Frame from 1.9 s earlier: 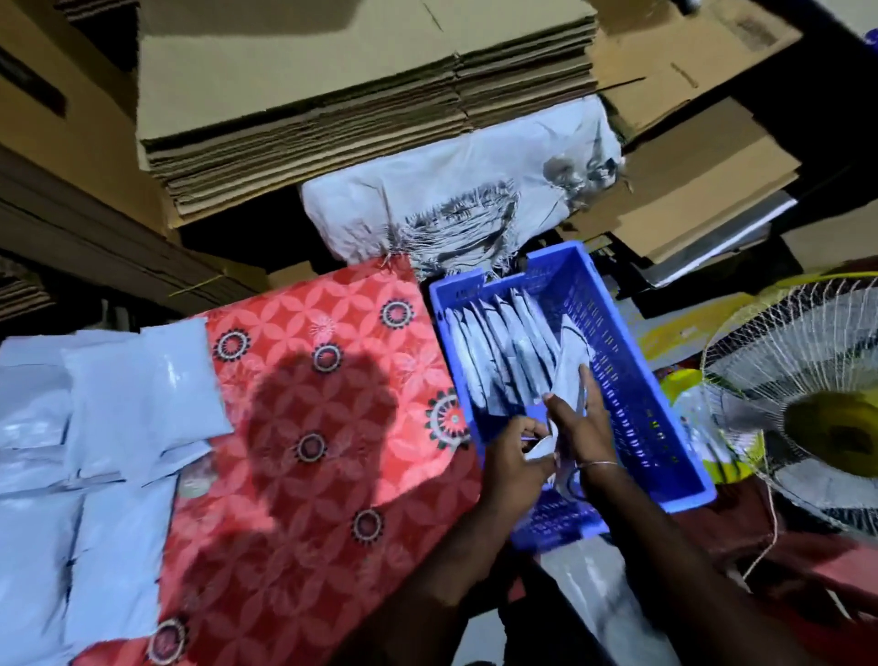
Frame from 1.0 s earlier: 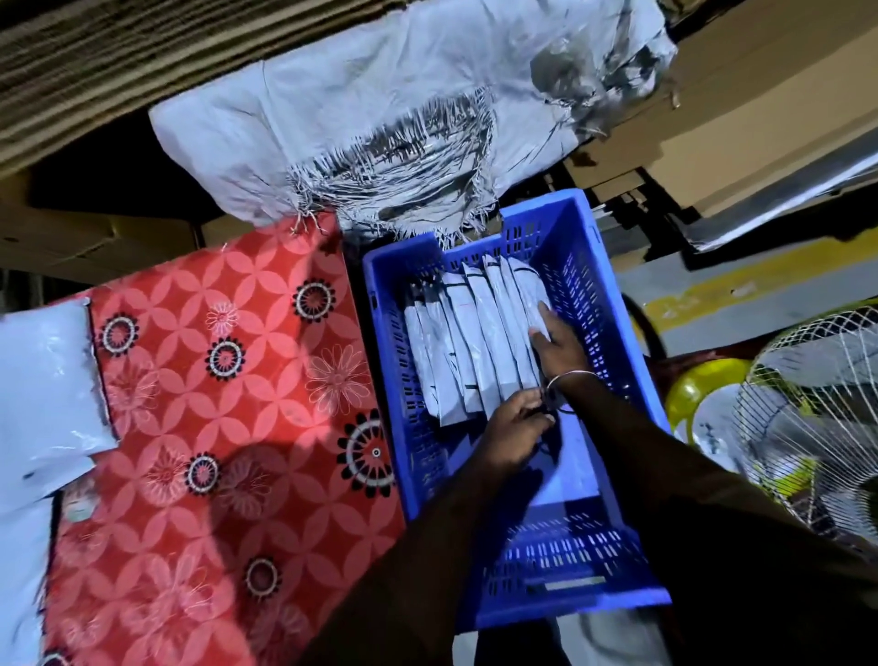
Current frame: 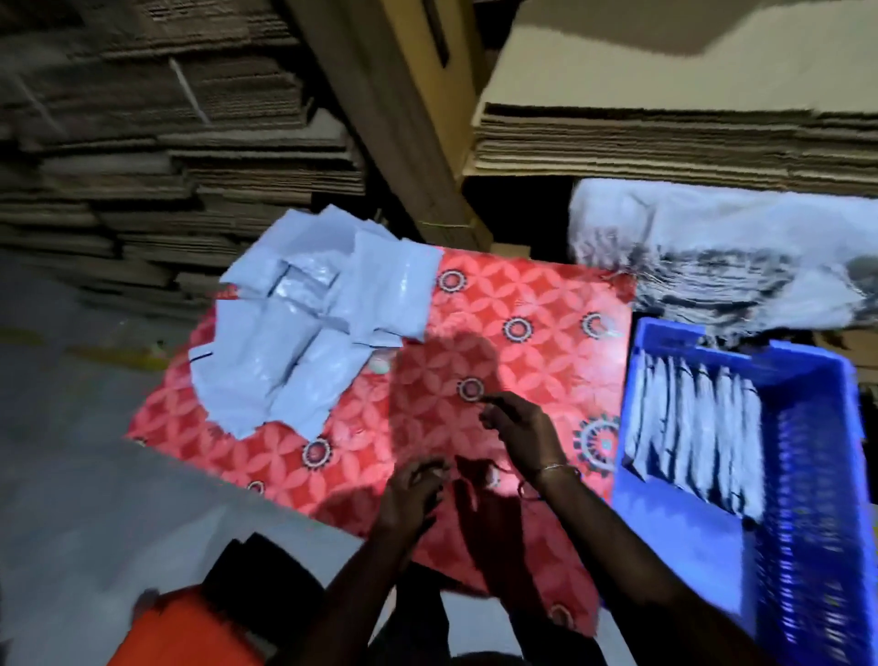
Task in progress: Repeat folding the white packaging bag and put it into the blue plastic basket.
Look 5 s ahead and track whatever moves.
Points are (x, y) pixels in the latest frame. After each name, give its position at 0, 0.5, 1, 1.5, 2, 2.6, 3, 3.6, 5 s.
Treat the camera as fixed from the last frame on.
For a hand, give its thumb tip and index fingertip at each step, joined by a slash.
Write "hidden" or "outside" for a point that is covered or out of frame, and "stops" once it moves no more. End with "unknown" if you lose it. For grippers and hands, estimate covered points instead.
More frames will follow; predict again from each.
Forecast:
white packaging bag: (276, 350) (276, 350) (267, 358) (253, 349) (450, 415) (475, 425) (478, 426) (480, 427) (467, 453)
left hand: (451, 473)/(453, 463) (260, 439)/(261, 429) (240, 413)/(241, 400) (206, 402)/(208, 386) (384, 424)/(394, 408) (429, 423)/(433, 398) (446, 443)/(466, 401) (448, 447)/(467, 399) (434, 469)/(443, 425)
right hand: (484, 411)/(478, 403) (299, 410)/(309, 400) (263, 334)/(294, 322) (258, 331)/(293, 309) (466, 433)/(497, 424) (494, 436)/(534, 419) (465, 437)/(480, 404) (466, 439)/(482, 408) (478, 459)/(500, 419)

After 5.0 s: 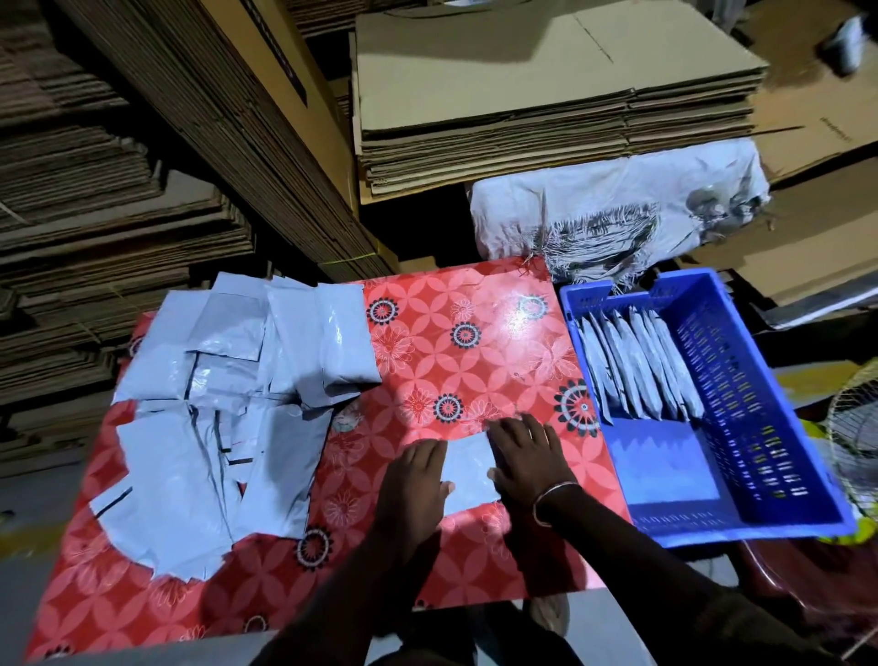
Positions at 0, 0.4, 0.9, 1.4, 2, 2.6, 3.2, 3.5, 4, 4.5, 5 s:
white packaging bag: (471, 471) (462, 440) (466, 443) (467, 447) (468, 447) (468, 464) (498, 487) (539, 490) (631, 449) (708, 376) (680, 346)
left hand: (451, 501)/(440, 454) (438, 464)/(440, 437) (450, 460)/(448, 444) (453, 417)/(441, 385) (457, 415)/(444, 384) (458, 430)/(448, 400) (497, 504)/(469, 468) (544, 508)/(532, 473) (626, 500)/(636, 457) (700, 458)/(694, 427) (690, 390)/(677, 383)
right hand: (492, 471)/(493, 424) (489, 456)/(488, 412) (477, 464)/(494, 454) (472, 414)/(473, 380) (473, 415)/(475, 377) (479, 427)/(480, 388) (511, 491)/(516, 462) (543, 479)/(548, 457) (617, 441)/(644, 417) (684, 389)/(692, 373) (683, 351)/(686, 331)

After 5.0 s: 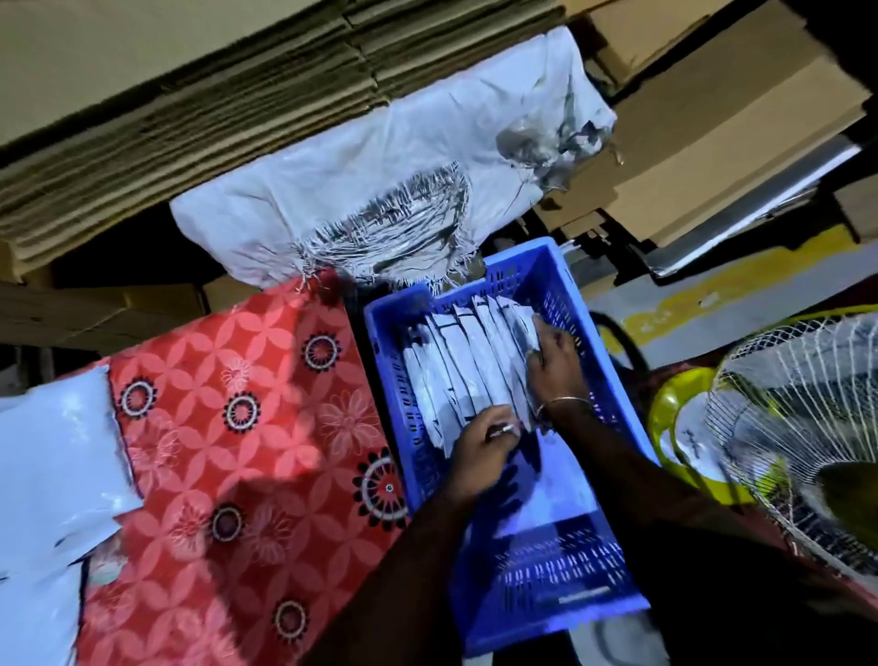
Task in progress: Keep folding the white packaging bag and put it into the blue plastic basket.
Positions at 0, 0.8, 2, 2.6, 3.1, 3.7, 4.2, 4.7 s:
white packaging bag: (528, 346) (533, 347) hidden hidden hidden hidden (553, 364) (553, 364)
white packaging bag: outside outside outside outside outside outside outside (163, 608)
left hand: (518, 433)/(513, 415) (490, 462)/(482, 440) outside outside outside outside outside outside/(110, 648)
right hand: (530, 355)/(536, 322) (533, 349)/(540, 333) outside outside outside outside outside (202, 648)/(212, 645)

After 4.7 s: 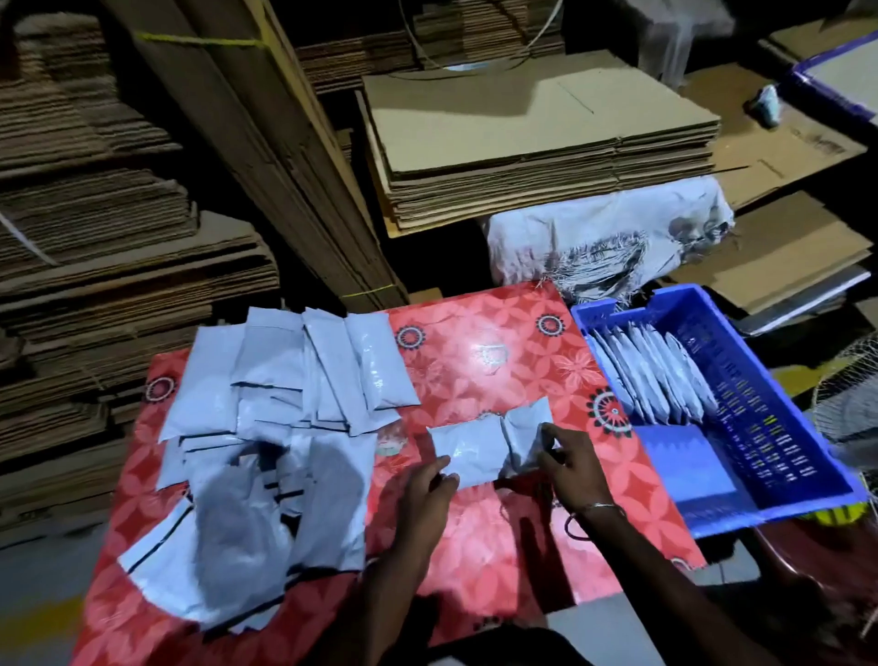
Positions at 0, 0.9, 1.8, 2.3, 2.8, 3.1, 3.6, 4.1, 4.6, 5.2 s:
white packaging bag: (491, 442) (520, 437) (514, 442) (517, 439) (516, 439) (516, 441) (515, 453) (502, 401) (509, 436) (515, 436)
left hand: (458, 481)/(455, 462) (479, 463)/(476, 444) (493, 429)/(480, 399) (490, 427)/(479, 397) (489, 428)/(479, 397) (492, 428)/(481, 398) (496, 453)/(477, 438) (468, 421)/(465, 413) (484, 454)/(480, 452) (485, 427)/(464, 393)
right hand: (543, 456)/(549, 456) (577, 442)/(570, 422) (505, 427)/(503, 396) (506, 426)/(502, 392) (505, 426)/(501, 392) (506, 427)/(499, 394) (550, 454)/(539, 414) (542, 399)/(545, 383) (544, 452)/(550, 440) (499, 425)/(495, 396)

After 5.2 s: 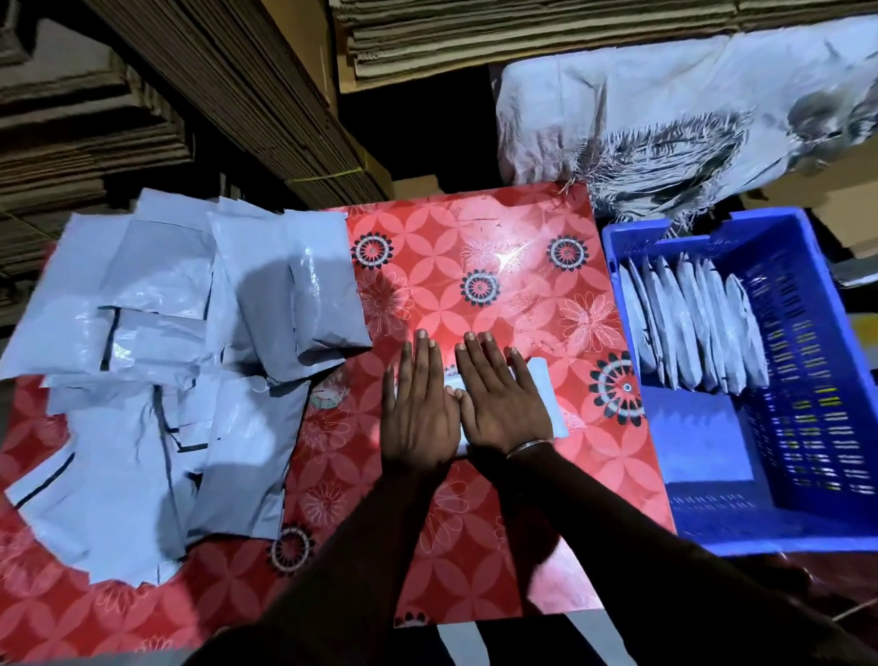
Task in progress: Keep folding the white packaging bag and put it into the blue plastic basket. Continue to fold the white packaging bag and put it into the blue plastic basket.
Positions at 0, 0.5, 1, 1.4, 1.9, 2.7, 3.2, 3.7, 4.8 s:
white packaging bag: (483, 406) (481, 407) (480, 406) (471, 422) (479, 425) (502, 476) (647, 451) (804, 376) (757, 309)
left hand: (446, 389)/(424, 344) (441, 386)/(423, 345) (444, 389)/(429, 343) (433, 420)/(408, 378) (430, 440)/(407, 405) (491, 522)/(460, 500) (613, 516)/(623, 494) (800, 464)/(809, 432) (751, 298)/(747, 324)
right hand: (465, 389)/(469, 348) (465, 388)/(470, 345) (463, 387)/(467, 347) (504, 405)/(523, 352) (538, 457)/(539, 411) (517, 478)/(532, 441) (635, 450)/(675, 415) (833, 384)/(812, 360) (755, 336)/(759, 316)

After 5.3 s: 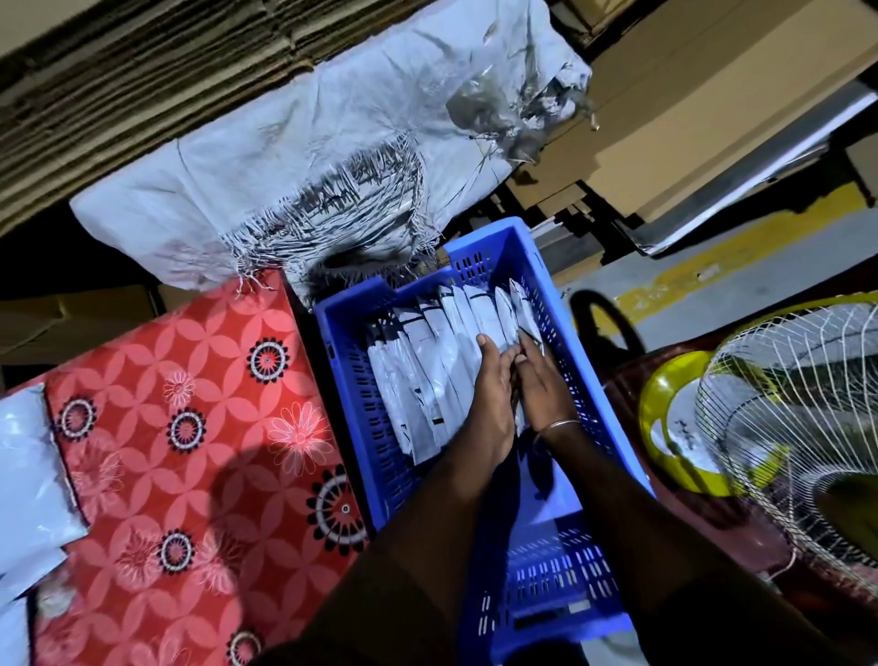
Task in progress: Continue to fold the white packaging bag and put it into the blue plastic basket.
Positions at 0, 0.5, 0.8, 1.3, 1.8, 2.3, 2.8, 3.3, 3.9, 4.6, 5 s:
white packaging bag: (528, 327) (531, 335) (543, 358) stops
white packaging bag: outside outside outside outside outside outside outside outside (136, 621) (187, 570) (202, 556)
left hand: (484, 338)/(522, 350) (446, 367)/(495, 370) (328, 474)/(387, 455) outside outside outside outside outside outside (115, 641)/(108, 580) (134, 636)/(129, 575)
right hand: (524, 361)/(520, 333) (510, 384)/(512, 364) (419, 439)/(405, 432) outside outside outside outside outside outside/(151, 657) (118, 637)/(130, 565) (157, 610)/(163, 548)

